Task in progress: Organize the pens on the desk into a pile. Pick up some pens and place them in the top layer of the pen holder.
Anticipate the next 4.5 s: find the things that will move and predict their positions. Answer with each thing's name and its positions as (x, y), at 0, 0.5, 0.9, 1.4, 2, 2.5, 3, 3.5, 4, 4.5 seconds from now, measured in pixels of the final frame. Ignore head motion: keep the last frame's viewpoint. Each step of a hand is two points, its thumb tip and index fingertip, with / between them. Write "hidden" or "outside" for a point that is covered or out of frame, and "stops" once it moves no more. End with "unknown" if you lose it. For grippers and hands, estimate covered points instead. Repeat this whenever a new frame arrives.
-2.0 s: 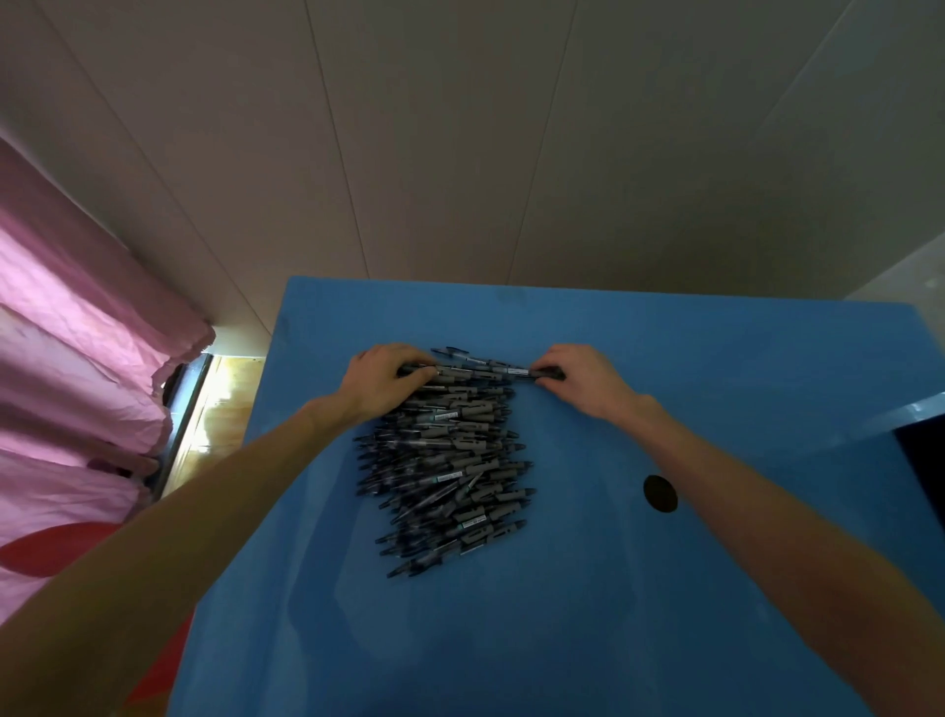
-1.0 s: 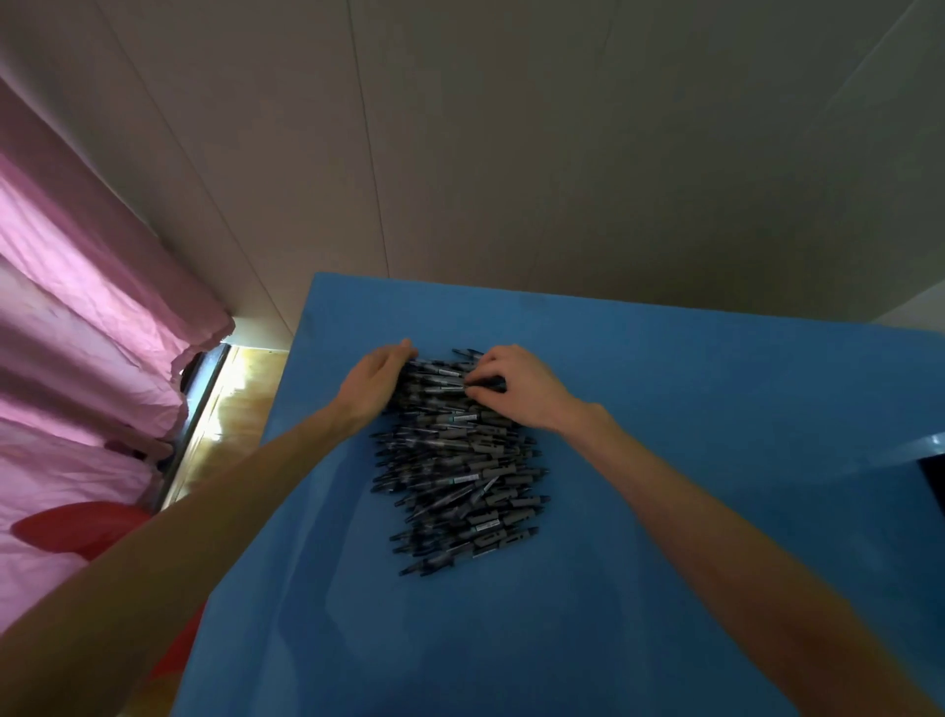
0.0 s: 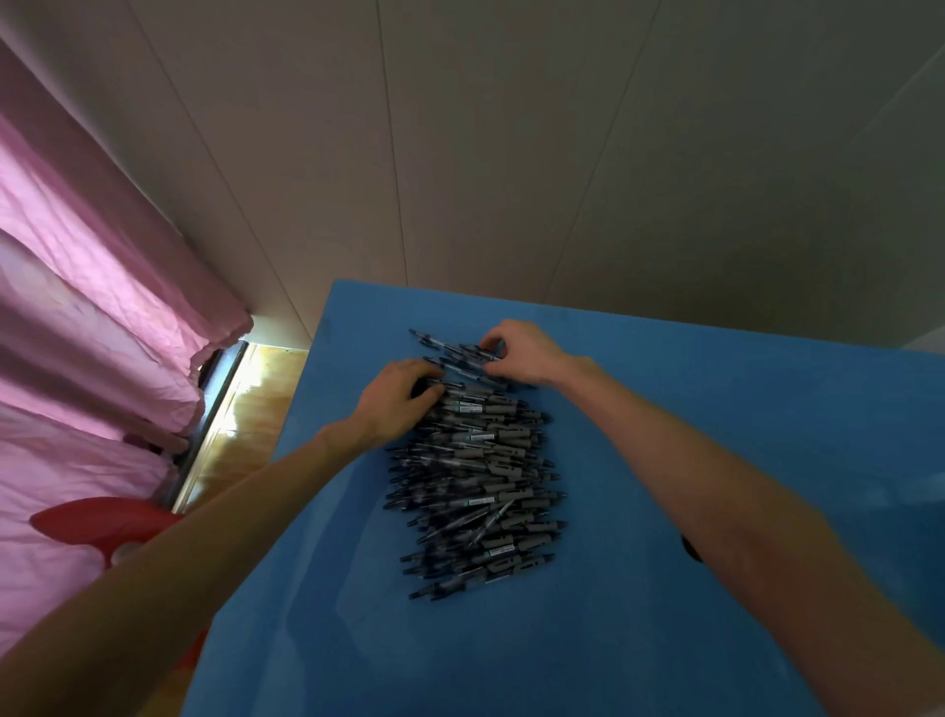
bunch of black gel pens: (467, 355) (470, 342) (520, 379) (598, 478) (622, 480) (626, 483) (634, 503) (667, 532) outside outside
bunch of black gel pens: hidden hidden hidden hidden (461, 438) (460, 437) (454, 440) (451, 421) (607, 610) (667, 635)
left hand: (440, 385)/(438, 378) (428, 373)/(431, 375) (418, 380)/(420, 382) (444, 459)/(444, 427) (442, 448)/(443, 432) (429, 459)/(435, 433) (419, 462)/(418, 445) (414, 434)/(420, 419) (577, 576)/(582, 560) (648, 610)/(642, 558)
right hand: (484, 365)/(483, 342) (480, 362)/(490, 340) (521, 369)/(531, 364) (563, 427)/(583, 437) (578, 424)/(590, 441) (582, 426)/(594, 446) (585, 440)/(599, 462) (606, 449)/(618, 476) (684, 582)/(712, 609) (738, 631)/(775, 673)

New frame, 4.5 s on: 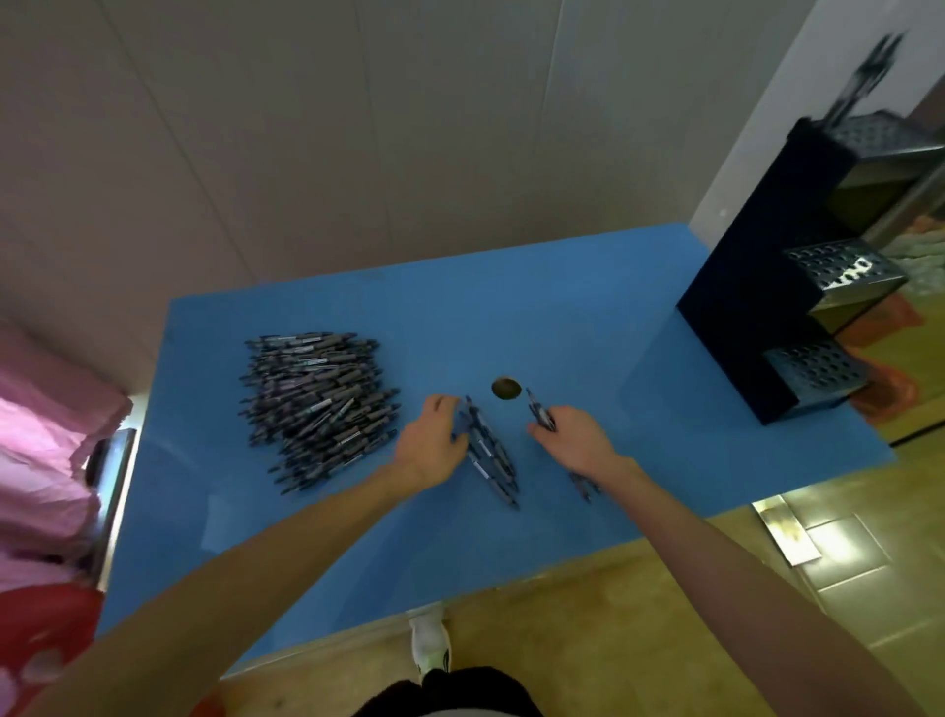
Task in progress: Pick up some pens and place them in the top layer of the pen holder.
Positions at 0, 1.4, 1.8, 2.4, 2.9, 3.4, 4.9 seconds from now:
bunch of black gel pens: (555, 436) (745, 414) outside outside outside (924, 61) outside
bunch of black gel pens: (486, 448) (664, 379) (860, 234) outside outside outside outside
left hand: (464, 434)/(457, 406) (663, 373)/(666, 396) (858, 232)/(864, 252) outside outside (944, 15)/(928, 32) outside
right hand: (532, 427)/(555, 439) (728, 407)/(739, 429) outside outside outside (907, 85)/(918, 91) outside

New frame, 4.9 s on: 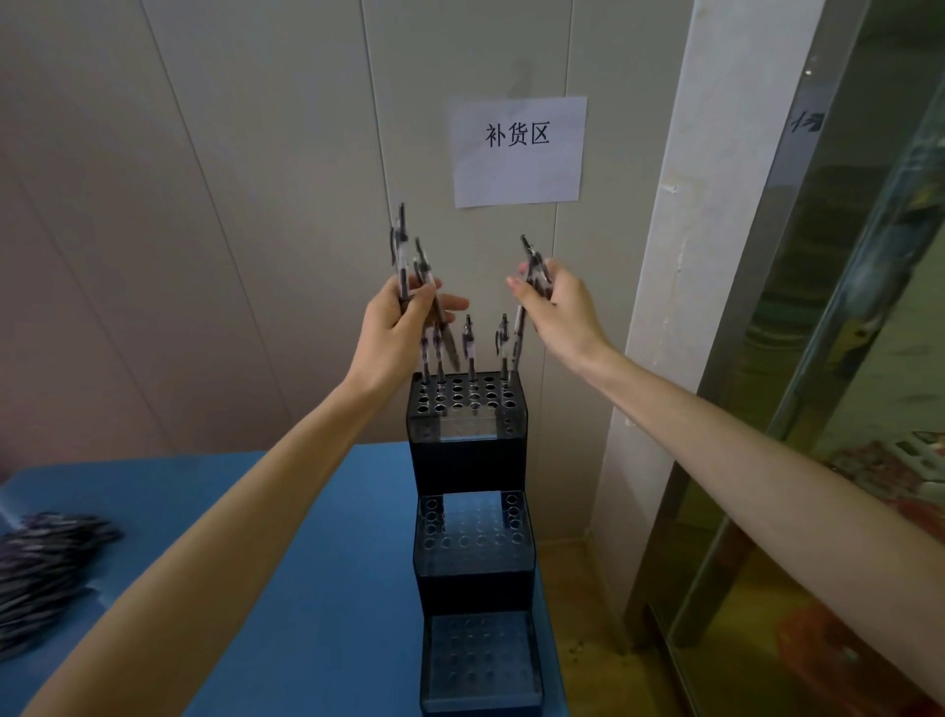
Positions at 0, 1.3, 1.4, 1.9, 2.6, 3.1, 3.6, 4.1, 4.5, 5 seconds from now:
bunch of black gel pens: (530, 288) (493, 320) (492, 320) (505, 293) (518, 276) (524, 294) (510, 292) (509, 296) (512, 295) (540, 311)
bunch of black gel pens: (416, 281) (440, 308) (446, 308) (442, 308) (426, 286) (432, 289) (450, 290) (448, 288) (445, 303) (387, 282)
left hand: (426, 285)/(438, 288) (443, 319)/(448, 323) (447, 324)/(447, 324) (446, 321)/(435, 335) (432, 296)/(445, 293) (439, 301)/(457, 304) (457, 312)/(463, 310) (458, 300)/(464, 297) (455, 312)/(459, 320) (385, 278)/(391, 326)
right hand: (510, 278)/(518, 291) (471, 329)/(498, 348) (469, 328)/(499, 346) (482, 295)/(504, 322) (495, 264)/(506, 296) (507, 278)/(505, 299) (482, 309)/(490, 319) (482, 310)/(493, 327) (489, 291)/(501, 327) (530, 281)/(515, 291)

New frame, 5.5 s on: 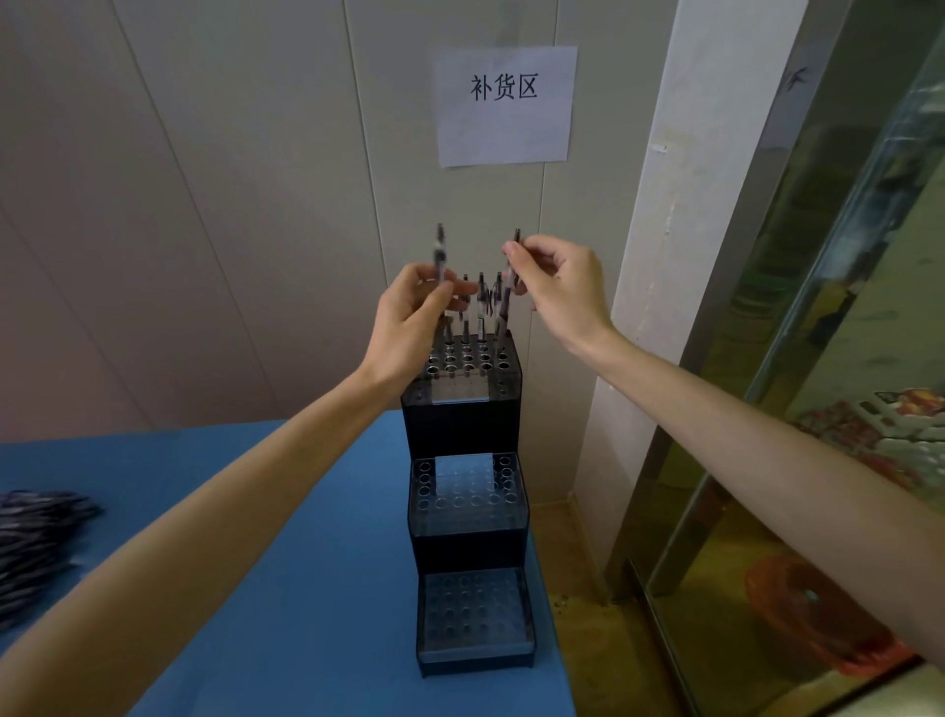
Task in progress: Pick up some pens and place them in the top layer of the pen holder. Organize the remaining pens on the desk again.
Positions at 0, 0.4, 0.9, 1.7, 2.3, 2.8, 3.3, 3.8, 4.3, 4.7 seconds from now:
bunch of black gel pens: (509, 281) (498, 292) (484, 341) (488, 339) (488, 339) hidden hidden hidden hidden hidden
bunch of black gel pens: (442, 278) (446, 301) (467, 344) (469, 346) (469, 346) hidden hidden hidden hidden hidden
left hand: (445, 285)/(451, 283) (458, 309)/(454, 305) (478, 354)/(474, 344) (440, 366)/(415, 336) (112, 671)/(76, 635) outside outside outside outside outside
right hand: (510, 246)/(504, 270) (500, 258)/(496, 279) (471, 315)/(477, 324) (494, 348)/(515, 296) (224, 604)/(234, 504) outside outside outside outside outside

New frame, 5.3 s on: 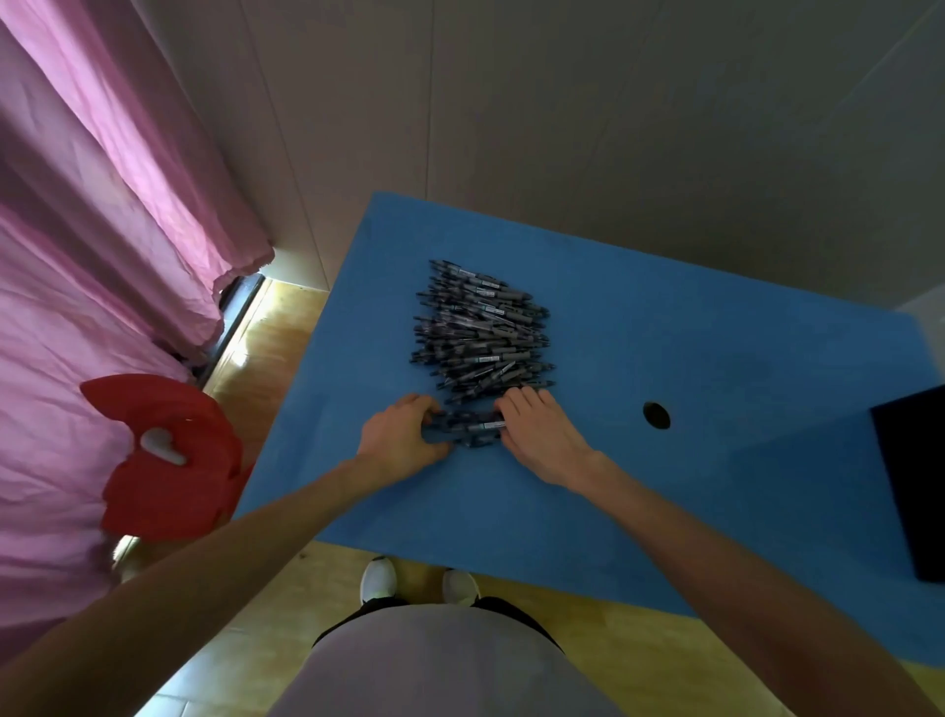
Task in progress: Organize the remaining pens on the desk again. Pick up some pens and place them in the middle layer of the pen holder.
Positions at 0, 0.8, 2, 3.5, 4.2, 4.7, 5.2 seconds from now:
bunch of black gel pens: (484, 423) (512, 413) (551, 446) (594, 433) (815, 531) outside outside
bunch of black gel pens: (455, 433) (491, 449) (494, 479) (482, 467) (654, 484) outside outside
left hand: (451, 440)/(441, 413) (469, 457)/(451, 422) (453, 496)/(491, 466) (486, 452)/(476, 485) (660, 457)/(671, 493) outside outside
right hand: (505, 424)/(506, 413) (518, 425)/(530, 436) (555, 452)/(568, 434) (587, 436)/(602, 455) (829, 494)/(811, 507) outside outside

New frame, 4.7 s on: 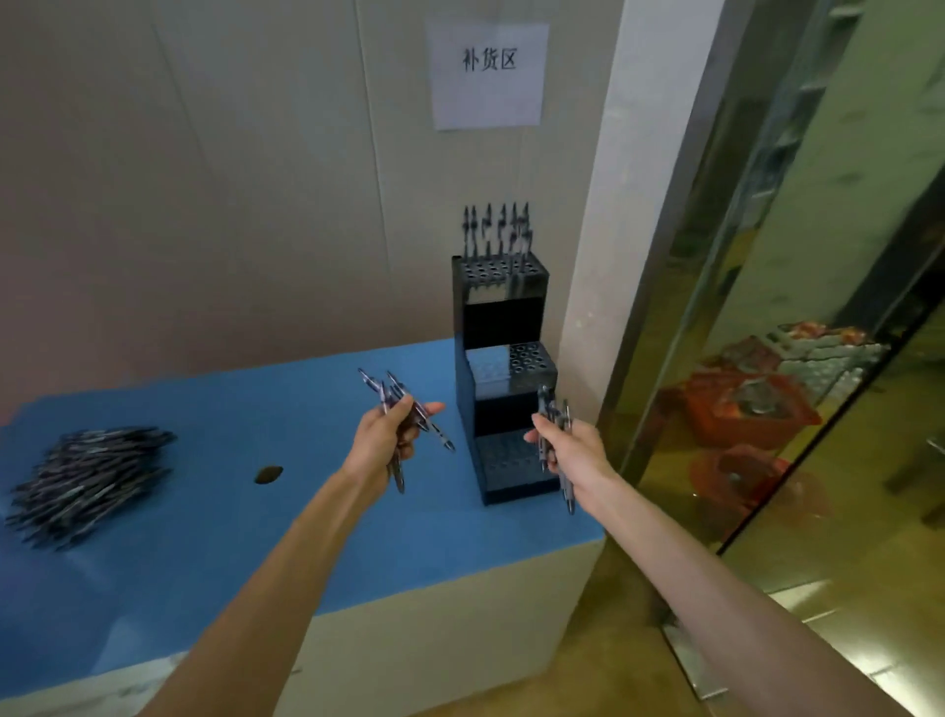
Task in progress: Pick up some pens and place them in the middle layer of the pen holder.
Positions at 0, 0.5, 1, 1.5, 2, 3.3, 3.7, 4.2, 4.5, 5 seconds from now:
bunch of black gel pens: (555, 439) (569, 351) (518, 330) (510, 339) (516, 354) (555, 317) (546, 318) (536, 328) (534, 340) (541, 351)
bunch of black gel pens: (400, 415) (461, 323) (461, 319) (466, 336) (478, 341) (458, 320) (463, 322) (471, 342) (460, 349) (449, 343)
left hand: (407, 399)/(435, 415) (475, 325)/(476, 329) (474, 328)/(476, 323) (472, 344)/(466, 359) (480, 357)/(475, 367) (475, 319)/(471, 319) (478, 324)/(480, 318) (482, 349)/(492, 351) (471, 351)/(471, 361) (463, 339)/(468, 342)
right hand: (537, 417)/(533, 426) (551, 350)/(553, 354) (506, 338)/(514, 342) (501, 349)/(509, 346) (506, 363)/(515, 364) (543, 311)/(543, 299) (534, 315)/(533, 303) (525, 329)/(521, 312) (519, 343)/(516, 329) (523, 347)/(526, 317)

